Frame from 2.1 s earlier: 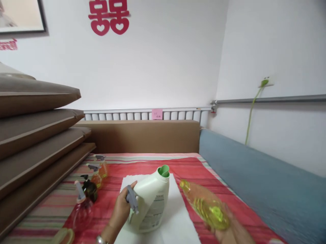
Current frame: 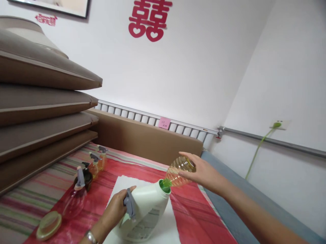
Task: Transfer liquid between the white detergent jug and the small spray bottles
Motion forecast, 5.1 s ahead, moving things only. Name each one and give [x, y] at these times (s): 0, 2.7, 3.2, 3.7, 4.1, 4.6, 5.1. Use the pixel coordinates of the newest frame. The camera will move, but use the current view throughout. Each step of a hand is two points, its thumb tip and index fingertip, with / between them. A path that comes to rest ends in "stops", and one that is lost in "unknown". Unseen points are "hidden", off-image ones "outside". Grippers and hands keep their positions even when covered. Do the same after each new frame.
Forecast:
white detergent jug: [146, 210] [141, 205] stops
yellow-green ribbed spray bottle: [179, 171] hidden [168, 223] [167, 225] [167, 228] outside outside
gray trigger spray head: [130, 204] outside [172, 208] [165, 204] [154, 216] hidden hidden
left hand: [126, 204]/[135, 188] outside/[179, 238] unknown
right hand: [180, 169]/[179, 152] outside [165, 233]/[172, 216] [166, 237]/[174, 218] outside/[191, 239] outside/[149, 239] outside/[154, 231]

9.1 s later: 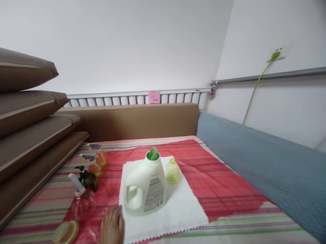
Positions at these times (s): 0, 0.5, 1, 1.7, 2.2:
gray trigger spray head: hidden hidden outside [177, 206] [177, 206]
left hand: [119, 215]/[121, 208] [120, 215]/[121, 208] [119, 217]/[119, 207] [118, 228]/[121, 223] [112, 219]/[126, 243]

